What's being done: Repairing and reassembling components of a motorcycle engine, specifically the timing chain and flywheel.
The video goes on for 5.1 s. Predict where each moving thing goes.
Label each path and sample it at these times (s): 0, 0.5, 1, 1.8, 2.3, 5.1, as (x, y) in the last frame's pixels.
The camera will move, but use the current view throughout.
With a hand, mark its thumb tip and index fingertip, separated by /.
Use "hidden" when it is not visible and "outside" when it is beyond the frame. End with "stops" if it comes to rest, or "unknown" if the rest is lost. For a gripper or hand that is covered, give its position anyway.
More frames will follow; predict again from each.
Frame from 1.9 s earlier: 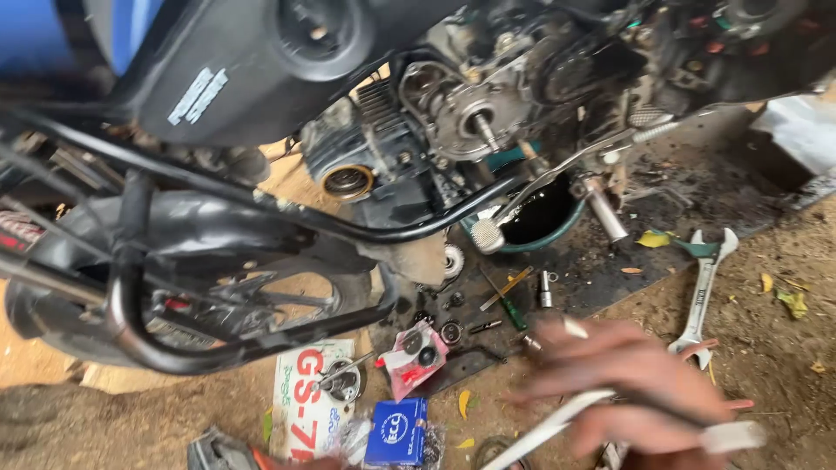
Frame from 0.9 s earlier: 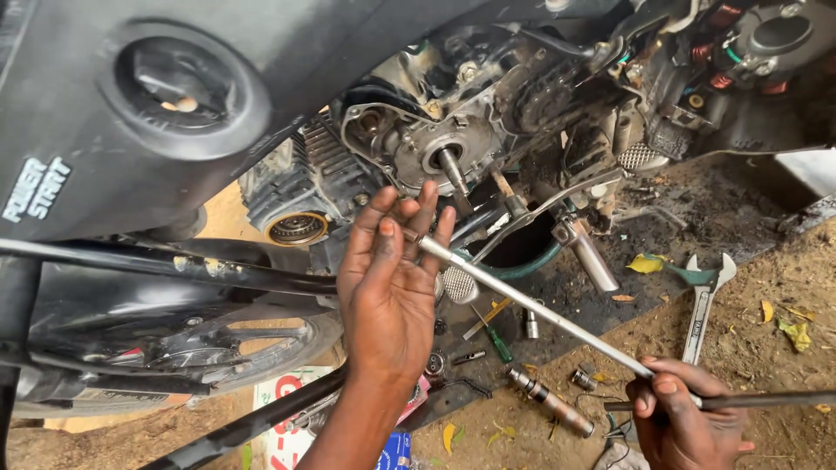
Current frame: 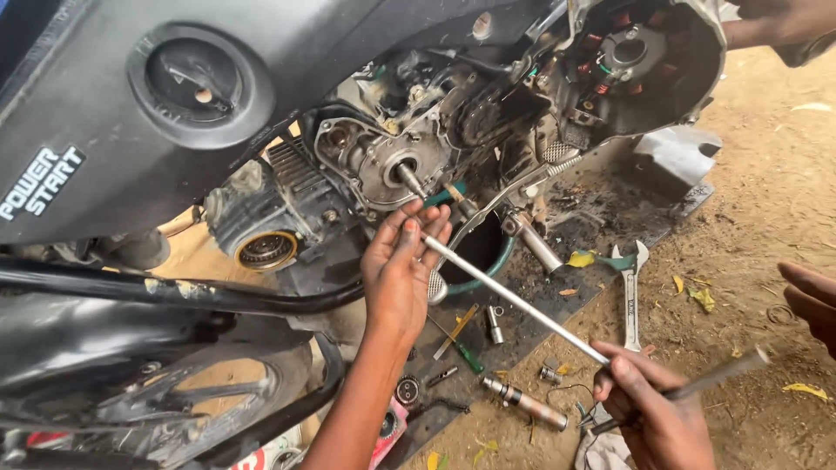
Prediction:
long steel T-handle socket wrench: (525, 307) (508, 307) (491, 291) (492, 277) (484, 289) (506, 320)
left hand: (411, 222)/(417, 204) (417, 220)/(432, 206) (433, 221)/(440, 211) stops
right hand: (620, 369)/(602, 348) (576, 373)/(559, 348) (535, 351)/(531, 323) (588, 346)/(521, 319) (507, 357)/(501, 315) (559, 374)/(554, 339)

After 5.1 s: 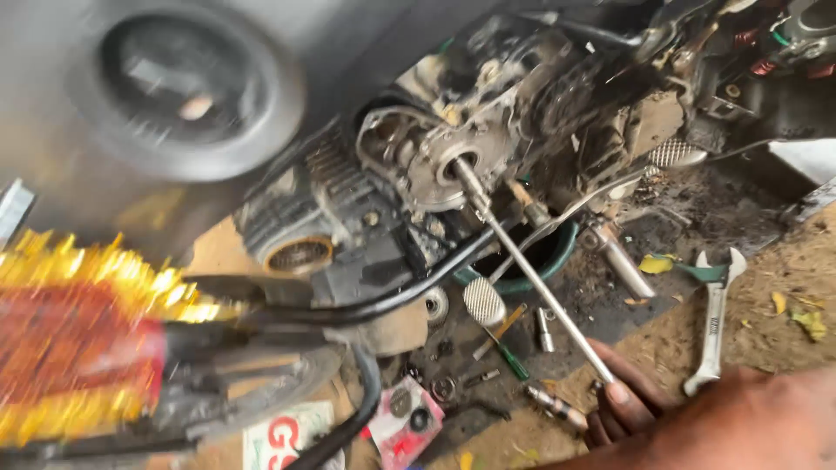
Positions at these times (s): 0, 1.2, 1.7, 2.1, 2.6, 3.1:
long steel T-handle socket wrench: (555, 307) (555, 223) (565, 220) (572, 237) (579, 218) (581, 218)
right hand: (608, 380)/(608, 338) (621, 330)/(622, 285) (622, 322)/(629, 259) (655, 353)/(651, 297) (675, 366)/(634, 290) (660, 330)/(666, 278)

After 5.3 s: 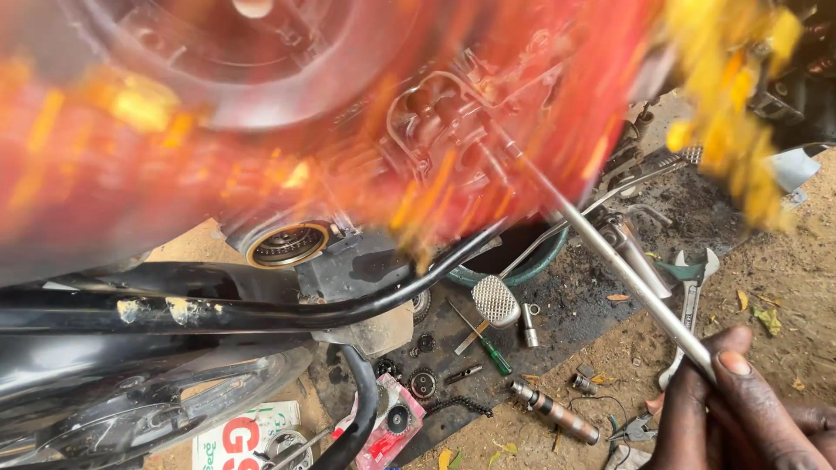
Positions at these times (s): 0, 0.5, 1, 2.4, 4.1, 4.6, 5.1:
long steel T-handle socket wrench: (614, 261) (598, 259) (579, 256) (600, 308) (558, 302) (580, 294) (689, 405)

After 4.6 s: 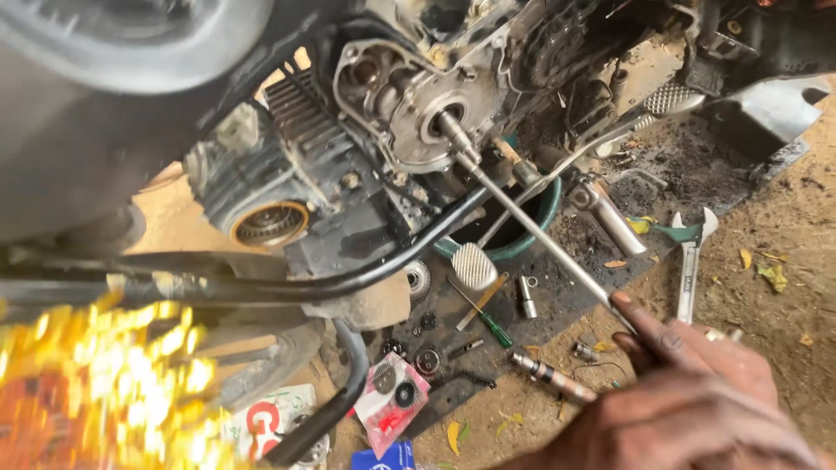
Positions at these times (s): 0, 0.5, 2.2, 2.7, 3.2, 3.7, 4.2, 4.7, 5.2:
long steel T-handle socket wrench: (555, 252) (677, 366) (487, 411) stops
round metal flywheel with puller: (311, 450) (311, 450) (311, 435) (311, 438) outside outside outside outside hidden
right hand: (673, 356)/(666, 323) (755, 332)/(727, 348) unknown

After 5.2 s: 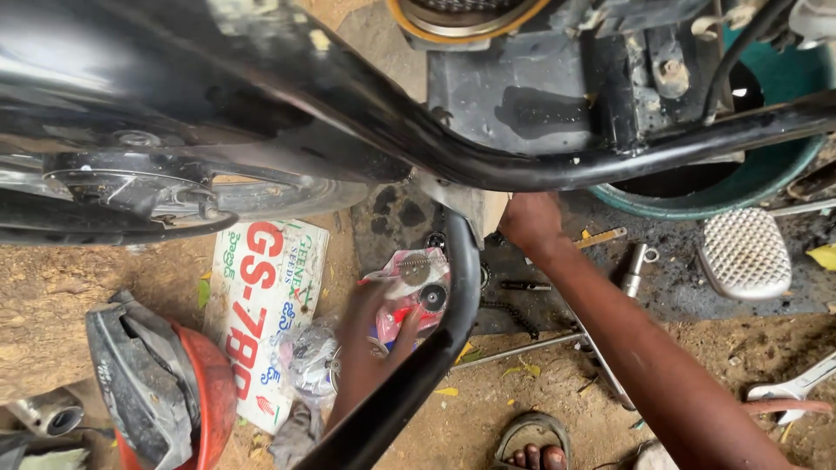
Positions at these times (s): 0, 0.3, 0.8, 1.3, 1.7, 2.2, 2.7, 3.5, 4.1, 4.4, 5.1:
steel sprocket gear with chain: hidden hidden hidden (503, 264) (510, 291) (568, 380) outside outside outside outside outside
dirty white rag: (653, 458) (653, 458) (653, 458) (653, 458) (653, 458) (653, 458) outside (733, 438) (676, 350) (680, 392) (589, 410)
left hand: (411, 287)/(403, 267) (430, 213)/(425, 197) (426, 207)/(418, 188) (454, 278)/(445, 257) (473, 318)/(455, 288) (561, 435)/(576, 394) outside outside outside outside outside
right hand: (495, 206)/(501, 198) (496, 213)/(496, 212) (508, 224)/(503, 215) (494, 305)/(540, 226) (491, 316)/(547, 251) (530, 378)/(569, 320) outside outside (784, 423)/(776, 444) outside/(713, 446) (585, 468)/(578, 415)

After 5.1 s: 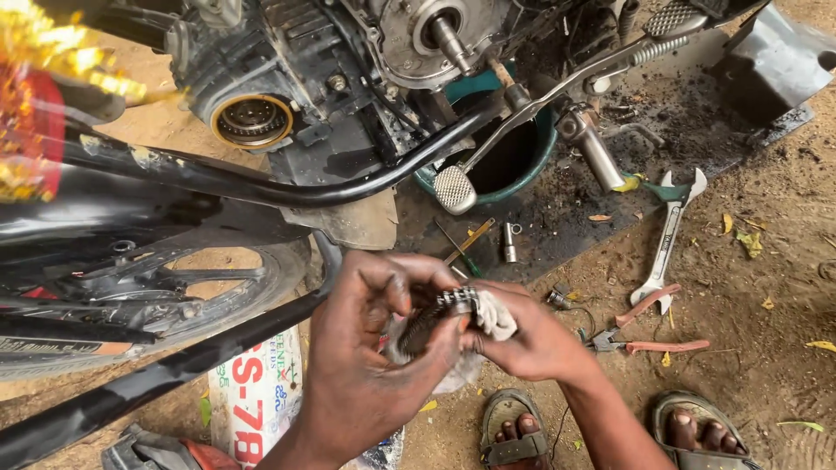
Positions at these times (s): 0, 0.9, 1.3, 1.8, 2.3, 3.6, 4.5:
steel sprocket gear with chain: (441, 313) (433, 264) (447, 217) (488, 228) (494, 220) (553, 255) (524, 273)
dirty white rag: (481, 326) (533, 372) (513, 362) stops
left hand: (451, 319)/(412, 300) (416, 276)/(364, 250) (421, 215)/(390, 178) (471, 142)/(454, 143) (482, 135)/(475, 138) (476, 254)/(507, 213) (465, 232)/(490, 194)
right hand: (460, 351)/(446, 319) (513, 351)/(521, 283) (405, 301)/(492, 179) (494, 254)/(497, 215) (514, 238)/(516, 219) (588, 266)/(568, 245) (523, 312)/(551, 255)

